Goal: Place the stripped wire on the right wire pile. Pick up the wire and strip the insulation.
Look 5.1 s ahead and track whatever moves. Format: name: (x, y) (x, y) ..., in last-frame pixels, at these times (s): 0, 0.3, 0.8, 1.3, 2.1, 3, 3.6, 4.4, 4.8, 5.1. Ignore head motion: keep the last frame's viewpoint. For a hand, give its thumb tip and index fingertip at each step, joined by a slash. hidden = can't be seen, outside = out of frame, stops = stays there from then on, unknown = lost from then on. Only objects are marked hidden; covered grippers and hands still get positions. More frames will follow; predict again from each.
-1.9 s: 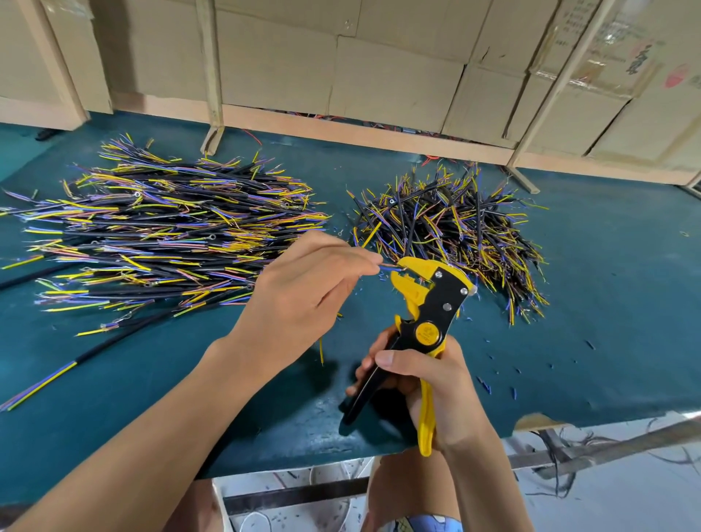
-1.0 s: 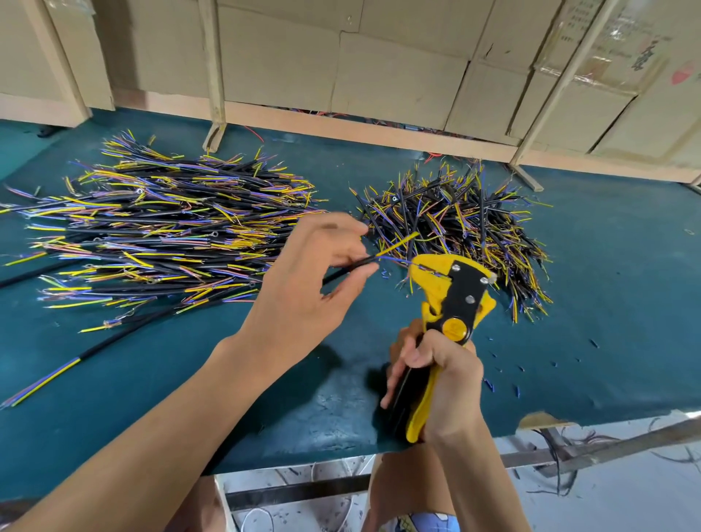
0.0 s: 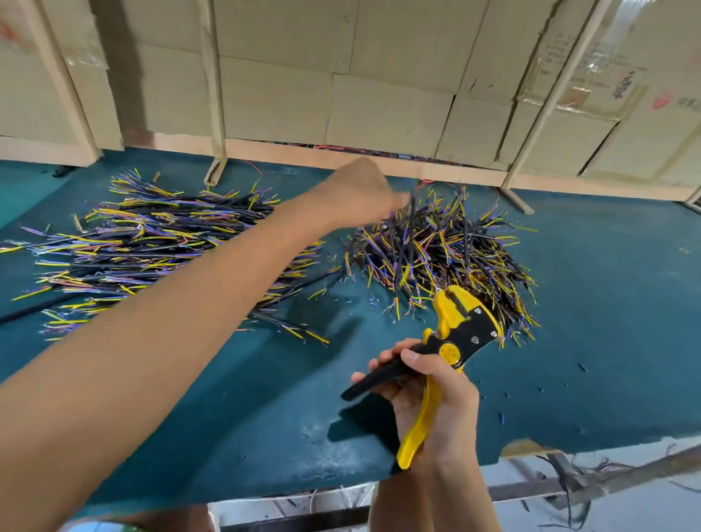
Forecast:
yellow and black wire stripper: (449, 353) (444, 349) (444, 348) (446, 350) (423, 348) (453, 355) (451, 354) (405, 359) stops
black cable with colored cores: hidden hidden hidden (310, 291) (331, 278) (336, 291) (336, 302) (289, 271) (298, 282) (305, 286)
left hand: (402, 205)/(384, 220) (336, 299)/(312, 293) (342, 299)/(351, 299) (299, 290)/(295, 287) (328, 272)/(338, 262) (364, 324)/(376, 294) (366, 356)/(378, 320) (332, 284)/(310, 270) (359, 293)/(328, 284) (363, 299)/(336, 291)
right hand: (393, 359)/(388, 352) (388, 358)/(383, 349) (391, 354)/(384, 349) (393, 354)/(387, 350) (365, 355)/(367, 355) (383, 347)/(394, 349) (390, 341)/(394, 344) (352, 371)/(354, 380) stops

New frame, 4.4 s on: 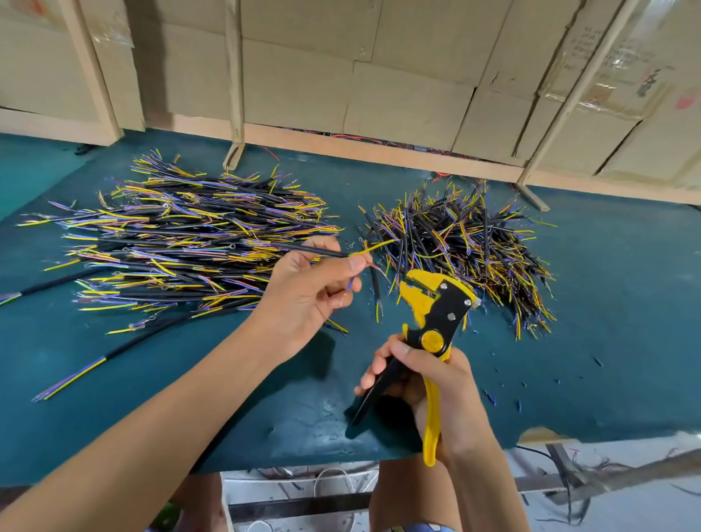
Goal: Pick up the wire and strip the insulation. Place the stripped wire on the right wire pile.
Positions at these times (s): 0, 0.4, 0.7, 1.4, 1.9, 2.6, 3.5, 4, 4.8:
yellow and black wire stripper: (432, 341) (431, 345) (430, 345) (449, 343) (435, 345) (434, 348) (460, 337) (458, 337) (434, 342)
black cable with colored cores: (318, 251) (328, 262) (333, 267) (331, 260) (316, 249) (324, 257) (423, 215) hidden hidden
black cable with colored cores: hidden hidden hidden hidden (296, 305) (296, 305) (296, 305) (308, 287) (355, 283)
left hand: (359, 266)/(338, 252) (388, 275)/(357, 265) (390, 282)/(363, 273) (383, 265)/(377, 265) (361, 249)/(356, 251) (376, 264)/(361, 263) (445, 185)/(417, 211) (322, 295)/(325, 286) (352, 264)/(354, 251)
right hand: (380, 350)/(379, 360) (379, 354)/(374, 361) (380, 356)/(377, 364) (400, 359)/(402, 368) (383, 357)/(377, 354) (379, 354)/(377, 362) (420, 323)/(402, 342) (415, 323)/(401, 341) (374, 355)/(372, 348)

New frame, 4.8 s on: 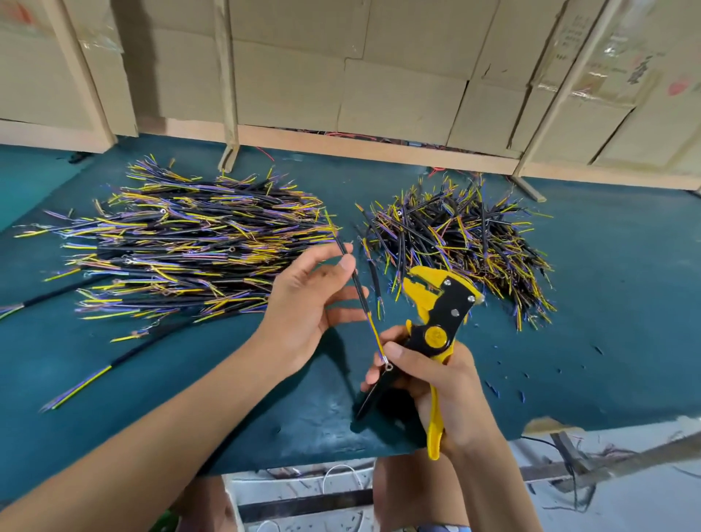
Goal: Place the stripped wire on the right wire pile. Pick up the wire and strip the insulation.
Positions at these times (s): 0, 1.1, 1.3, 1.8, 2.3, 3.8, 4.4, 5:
yellow and black wire stripper: (436, 338) (445, 332) (445, 331) (447, 331) (440, 331) (452, 333) stops
black cable with colored cores: hidden (286, 300) (286, 300) (318, 246) (348, 276) (364, 271) (364, 270) (393, 283)
left hand: (352, 263)/(354, 250) (225, 168)/(216, 140) (265, 294)/(274, 252) (356, 253)/(348, 256) (338, 253)/(347, 255) (387, 325)/(392, 266) (382, 320)/(386, 284) (373, 319)/(380, 278)
right hand: (377, 353)/(375, 345) (392, 331)/(390, 334) (392, 329)/(388, 334) (394, 327)/(392, 333) (385, 339)/(385, 333) (391, 342)/(398, 331) stops

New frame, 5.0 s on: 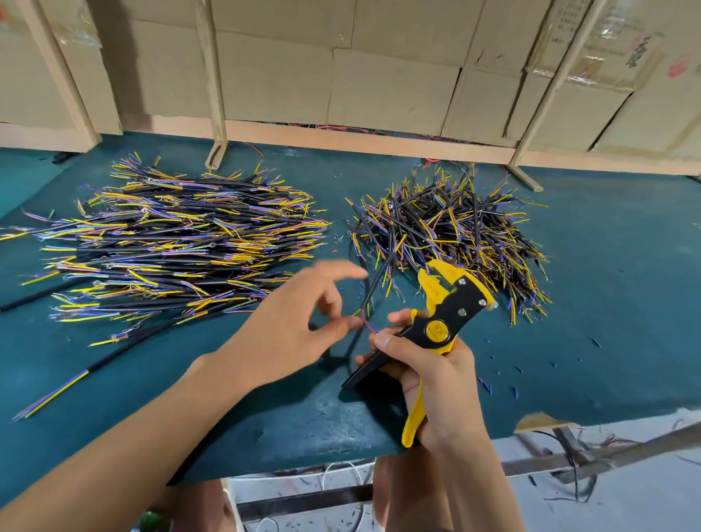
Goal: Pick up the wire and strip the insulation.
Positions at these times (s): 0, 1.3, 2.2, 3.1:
yellow and black wire stripper: (437, 331) (445, 332) (407, 340) (410, 343)
black cable with colored cores: (376, 280) (336, 316) (303, 287) (298, 279)
left hand: (359, 316)/(364, 274) (369, 327)/(367, 325) (348, 284)/(349, 280) (336, 281)/(338, 275)
right hand: (374, 340)/(384, 324) (384, 334)/(394, 318) (364, 364)/(359, 366) (366, 364)/(363, 366)

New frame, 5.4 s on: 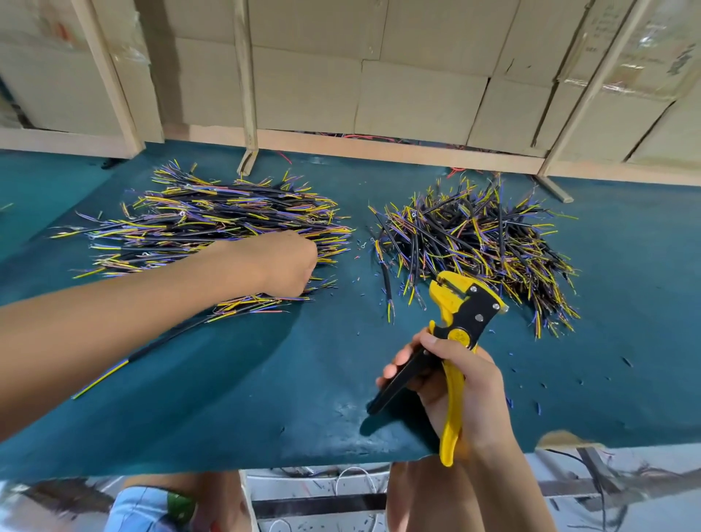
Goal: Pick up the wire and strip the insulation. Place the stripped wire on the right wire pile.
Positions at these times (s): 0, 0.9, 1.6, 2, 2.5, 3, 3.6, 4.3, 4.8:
yellow and black wire stripper: (458, 339) (455, 337) (464, 335) (463, 338) (469, 336) (447, 341) (433, 350) (434, 346) (427, 346)
black cable with colored cores: hidden hidden (366, 334) (362, 386) (346, 351) (338, 297) (342, 299) (345, 293) (338, 296)
left hand: (293, 282)/(301, 289) (292, 298)/(282, 293) (384, 293)/(391, 296) (399, 340)/(399, 346) (392, 315)/(390, 326) (363, 279)/(364, 285) (368, 293)/(368, 291) (363, 289)/(363, 285) (361, 282)/(358, 284)
right hand: (410, 339)/(406, 353) (408, 337)/(403, 350) (416, 330)/(403, 330) (405, 334)/(414, 328) (407, 334)/(425, 327) (400, 347)/(396, 350) (385, 363)/(385, 366) (388, 359)/(387, 364) (384, 367)/(388, 374)

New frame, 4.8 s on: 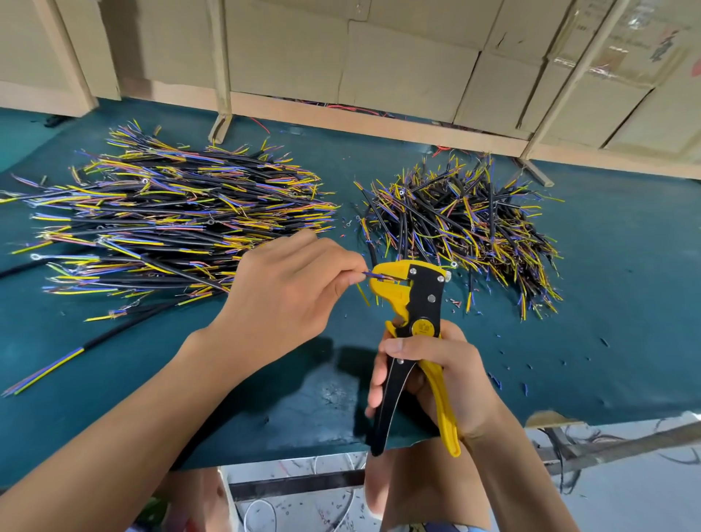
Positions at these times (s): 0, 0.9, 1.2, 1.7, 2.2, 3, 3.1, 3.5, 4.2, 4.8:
yellow and black wire stripper: (423, 329) (432, 326) (431, 331) (423, 330) (429, 330) (426, 327) (430, 328) (456, 322) (459, 319) (442, 319)
black cable with colored cores: (326, 276) (331, 269) (329, 266) (333, 271) (335, 272) (336, 272) (336, 272) (419, 210) hidden hidden
black cable with colored cores: hidden hidden hidden hidden hidden hidden hidden hidden (302, 218) (354, 252)
left hand: (353, 261)/(349, 264) (350, 254)/(345, 259) (340, 249)/(345, 252) (349, 256)/(356, 257) (348, 259)/(355, 262) (350, 260)/(354, 261) (350, 262)/(355, 254) (410, 209)/(417, 198) (309, 215)/(315, 217) (351, 248)/(360, 238)
right hand: (377, 352)/(380, 359) (387, 342)/(390, 355) (382, 345)/(378, 352) (377, 347)/(376, 354) (382, 350)/(378, 357) (380, 349)/(382, 359) (387, 351)/(389, 361) (415, 315)/(400, 328) (415, 310)/(405, 321) (380, 336)/(390, 324)

